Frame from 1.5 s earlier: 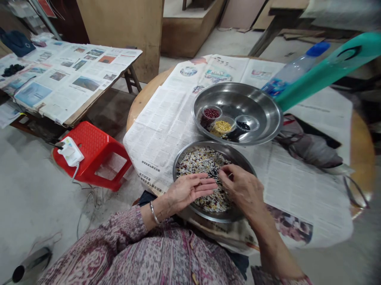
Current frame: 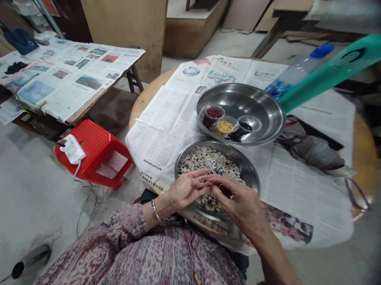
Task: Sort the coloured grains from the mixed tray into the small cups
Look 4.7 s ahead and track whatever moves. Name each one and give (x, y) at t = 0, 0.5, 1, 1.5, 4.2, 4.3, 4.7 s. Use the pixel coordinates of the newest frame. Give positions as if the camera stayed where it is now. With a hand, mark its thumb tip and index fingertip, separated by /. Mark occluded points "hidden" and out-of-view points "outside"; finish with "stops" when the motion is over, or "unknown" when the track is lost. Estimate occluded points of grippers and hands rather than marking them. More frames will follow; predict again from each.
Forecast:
left hand: (205, 188)/(211, 171) (205, 193)/(211, 178) (207, 188)/(211, 179) (207, 184)/(203, 179) unknown
right hand: (214, 185)/(207, 183) (213, 196)/(202, 193) (214, 183)/(212, 183) (237, 128)/(233, 126) (200, 171)/(196, 172) (208, 175)/(204, 176) (220, 188)/(217, 184)

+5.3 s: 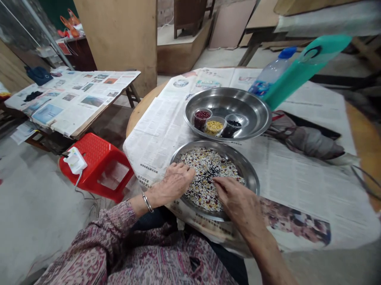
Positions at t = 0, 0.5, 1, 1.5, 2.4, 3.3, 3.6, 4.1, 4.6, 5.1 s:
left hand: (190, 177)/(190, 177) (176, 168)/(177, 171) (181, 168)/(183, 170) (202, 177)/(204, 177) (199, 175)/(203, 174) (200, 182)/(207, 177) (201, 178)/(209, 178) (201, 178)/(210, 180) (197, 173)/(197, 178) (197, 174)/(197, 178)
right hand: (216, 184)/(211, 181) (225, 186)/(220, 185) (230, 195)/(226, 193) (220, 191)/(218, 191) (225, 185)/(224, 188) (223, 194)/(217, 193) (226, 190)/(223, 185) (224, 184)/(222, 182) (222, 191)/(216, 190) (225, 188)/(220, 188)

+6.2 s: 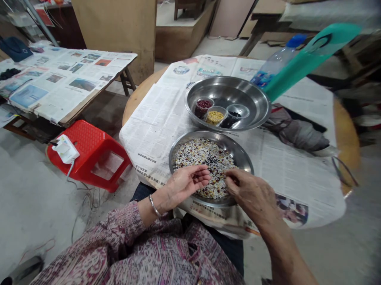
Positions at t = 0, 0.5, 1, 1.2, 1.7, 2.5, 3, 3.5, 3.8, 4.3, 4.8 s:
left hand: (200, 169)/(207, 168) (201, 168)/(208, 167) (199, 166)/(205, 167) (199, 167)/(205, 167) (199, 166)/(206, 166) (199, 172)/(206, 167) (202, 169)/(209, 169) (192, 163)/(203, 164) (196, 165)/(206, 165) (195, 162)/(211, 167) unknown
right hand: (228, 177)/(223, 176) (220, 177)/(216, 177) (227, 179)/(225, 181) (226, 178)/(223, 177) (214, 183)/(210, 186) (218, 187)/(214, 189) (218, 175)/(213, 174) (213, 181)/(207, 180) (228, 175)/(223, 171) (203, 185)/(197, 182) (204, 178)/(201, 178)

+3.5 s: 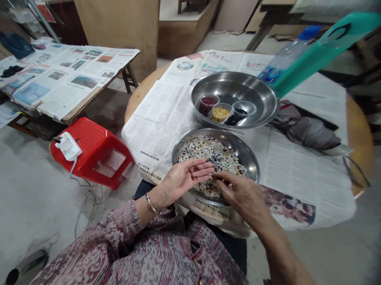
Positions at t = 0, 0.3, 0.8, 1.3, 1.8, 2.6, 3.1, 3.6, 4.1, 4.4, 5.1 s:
left hand: (195, 161)/(206, 162) (200, 162)/(209, 163) (198, 160)/(215, 165) unknown
right hand: (216, 179)/(210, 178) (232, 173)/(227, 169) (207, 183)/(201, 180) (208, 176)/(204, 176) (239, 111)/(240, 107) (243, 178)/(240, 172) (246, 177)/(242, 171) (250, 178)/(243, 172) stops

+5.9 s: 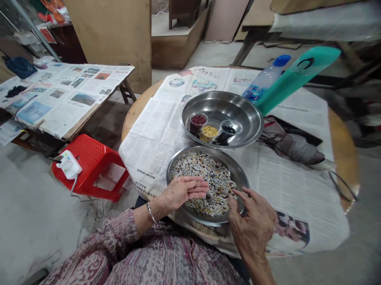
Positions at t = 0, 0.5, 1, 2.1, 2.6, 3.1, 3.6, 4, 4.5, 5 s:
left hand: (198, 182)/(204, 180) (201, 183)/(205, 182) (204, 187)/(207, 183) (198, 194)/(204, 183) (193, 192)/(195, 183) (196, 189)/(203, 184) (195, 189)/(200, 185) (194, 193)/(198, 187) (189, 196)/(193, 187) (190, 198)/(194, 187)
right hand: (230, 195)/(233, 190) (220, 197)/(219, 189) (228, 199)/(228, 192) (228, 197)/(227, 196) (222, 198)/(219, 197) (219, 193)/(217, 189) (215, 184)/(214, 182) (208, 119)/(208, 116) (209, 172)/(207, 170) (212, 171)/(207, 168)

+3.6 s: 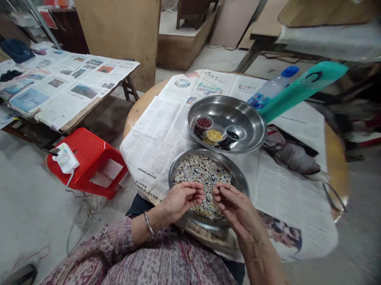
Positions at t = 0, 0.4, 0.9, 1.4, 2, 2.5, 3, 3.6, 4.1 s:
left hand: (197, 192)/(203, 188) (197, 195)/(201, 189) (192, 198)/(196, 189) stops
right hand: (220, 188)/(217, 186) (217, 122)/(216, 120) (212, 175)/(208, 173) (214, 174)/(209, 171) (205, 165)/(201, 163) (206, 168)/(202, 164) (204, 170)/(202, 170) (202, 174)/(199, 175) (208, 175)/(207, 178)

